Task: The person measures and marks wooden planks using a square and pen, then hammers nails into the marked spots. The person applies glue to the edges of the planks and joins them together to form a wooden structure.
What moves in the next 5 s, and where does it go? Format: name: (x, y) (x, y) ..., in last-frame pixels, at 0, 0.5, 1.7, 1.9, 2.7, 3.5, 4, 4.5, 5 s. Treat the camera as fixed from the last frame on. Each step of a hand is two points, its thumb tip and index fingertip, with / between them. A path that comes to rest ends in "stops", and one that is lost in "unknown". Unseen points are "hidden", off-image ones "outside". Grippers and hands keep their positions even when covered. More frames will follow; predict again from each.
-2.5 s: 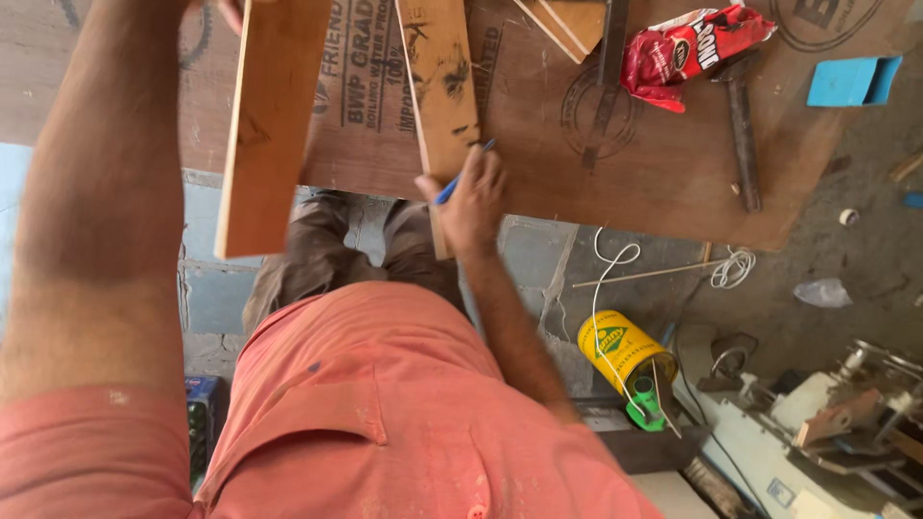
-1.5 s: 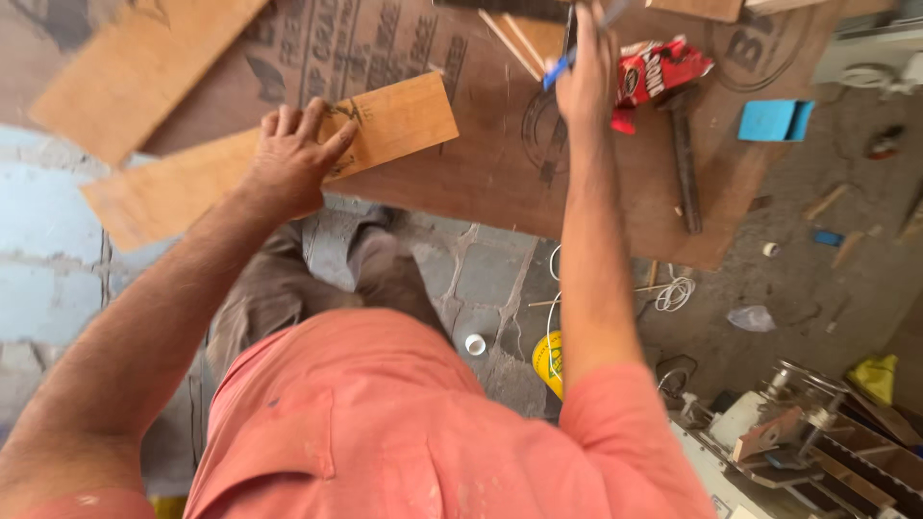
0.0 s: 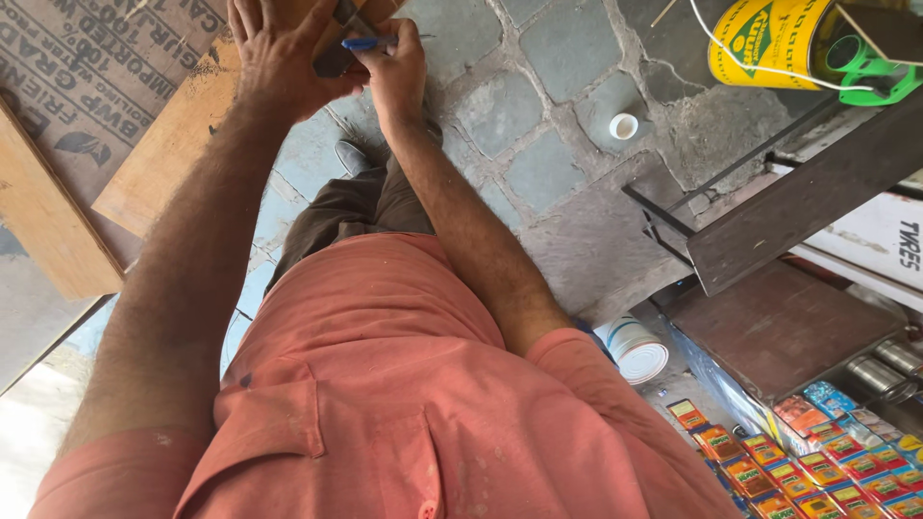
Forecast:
long wooden plank with faint triangle mark: (43, 209) (43, 209) (43, 209) (43, 209) (43, 209) (71, 192) (69, 141) stops
blue pen: (369, 43) (394, 43) outside outside (359, 45) (400, 38) (121, 36) (73, 13) (125, 16)
dark metal try square: (346, 36) (355, 33) (324, 14) (326, 13) outside (305, 11) outside outside outside
left hand: (360, 92)/outside (349, 75)/(346, 0) (341, 83)/(336, 11) (342, 83)/(340, 16) (344, 78)/outside (103, 127)/(2, 128) (145, 162)/(58, 98) outside (11, 24)/outside
right hand: (354, 36)/(372, 28) (373, 31)/(379, 26) outside outside (346, 28)/outside (366, 37)/(373, 17) (104, 47)/(94, 17) (84, 44)/outside (138, 39)/(103, 6)

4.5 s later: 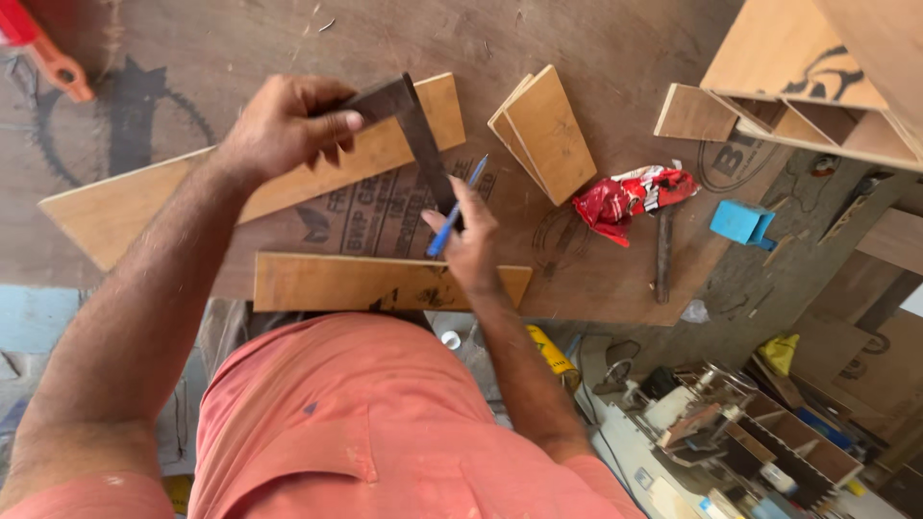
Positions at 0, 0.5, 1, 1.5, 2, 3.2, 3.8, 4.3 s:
blue pen: (457, 209) (448, 203) (455, 201) (453, 204) (448, 199) (498, 164) (489, 105) (491, 107)
dark metal try square: (415, 127) (415, 110) (425, 103) (423, 102) (419, 98) (417, 112) (433, 88) (439, 80)
left hand: (361, 123)/(365, 108) (364, 113)/(368, 68) (364, 113)/(377, 62) (382, 100)/(380, 55) (372, 101)/(371, 58) (363, 93)/(360, 54) (385, 74)/(386, 32) (376, 78)/(395, 27)
right hand: (427, 209)/(452, 171) (426, 204)/(437, 179) (437, 198)/(445, 179) (436, 199)/(444, 180) (433, 196)/(442, 175) (481, 152)/(481, 122) (467, 88)/(462, 70) (471, 88)/(470, 68)

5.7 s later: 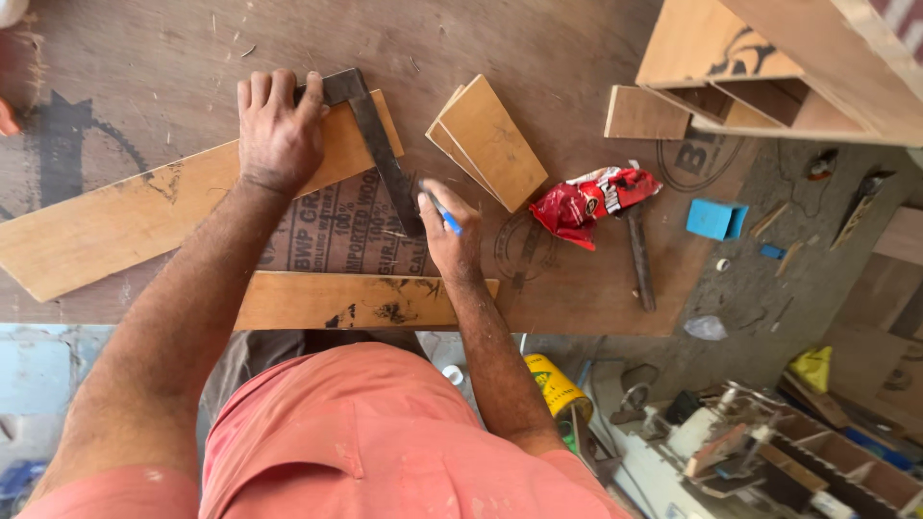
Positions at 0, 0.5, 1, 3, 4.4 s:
long wooden plank with faint triangle mark: (195, 198) (195, 198) (224, 195) (279, 240) (279, 240)
blue pen: (443, 212) (443, 256) (541, 122) (531, 100) hidden
dark metal try square: (369, 125) (437, 161) (553, 83) (548, 127) (548, 127)
hammer with wooden handle: (637, 255) (637, 255) (637, 255) (632, 300) (522, 271)
left hand: (318, 105)/(313, 79) (328, 193)/(301, 133) (332, 215)/(336, 141) (315, 90)/(317, 89) (373, 117)/(375, 134)
right hand: (422, 197)/(427, 183) (448, 205)/(463, 188) (546, 88)/(563, 77) (618, 306)/(627, 303) (513, 306)/(527, 278)

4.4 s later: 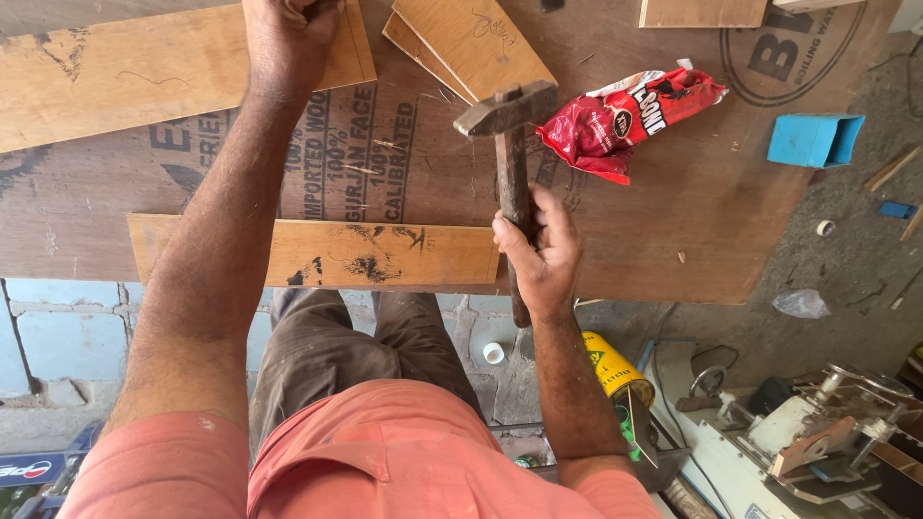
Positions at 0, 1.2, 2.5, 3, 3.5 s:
hammer with wooden handle: (512, 180) (394, 51) (507, 182) (529, 210) (529, 210)
left hand: outside/(336, 19) (329, 7)/outside outside (292, 178)/(314, 161) (373, 252)/(385, 234)
right hand: (500, 222)/(518, 187) (404, 97)/(412, 42) (517, 210)/(517, 172) (612, 209)/(616, 203) (547, 61)/(550, 64)

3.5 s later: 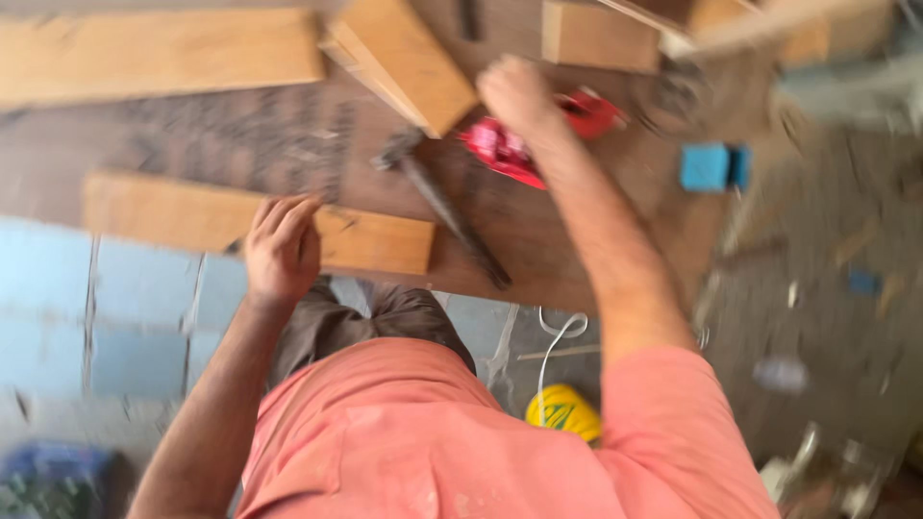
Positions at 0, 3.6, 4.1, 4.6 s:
hammer with wooden handle: (444, 209) (349, 100) (341, 97) (476, 191)
right hand: (491, 85)/(495, 89) (395, 152)/(395, 106) (391, 152)/(390, 103) (490, 233)/(500, 193)

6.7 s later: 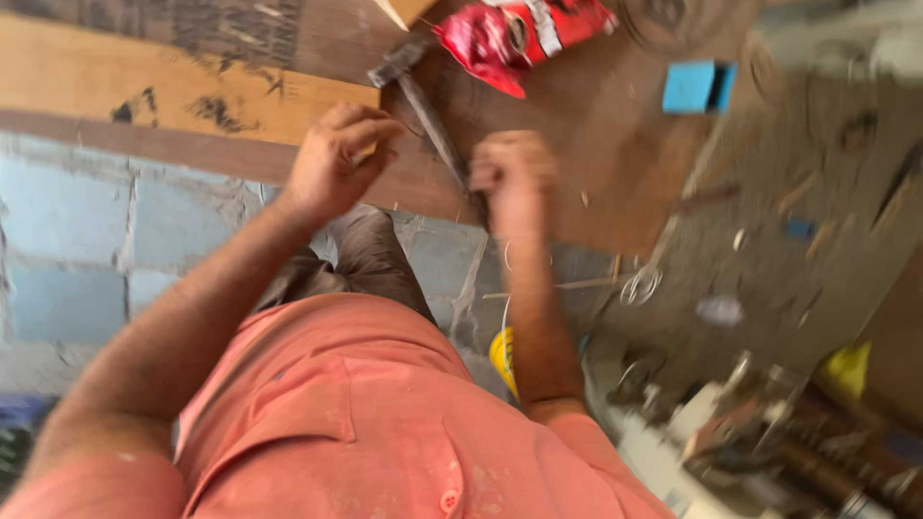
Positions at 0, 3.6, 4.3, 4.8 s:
hammer with wooden handle: (434, 130) (363, 79) (425, 107) (429, 116)
right hand: (504, 153)/(502, 155) (375, 122)/(377, 73) (420, 130)/(434, 90) (485, 137)/(492, 127)

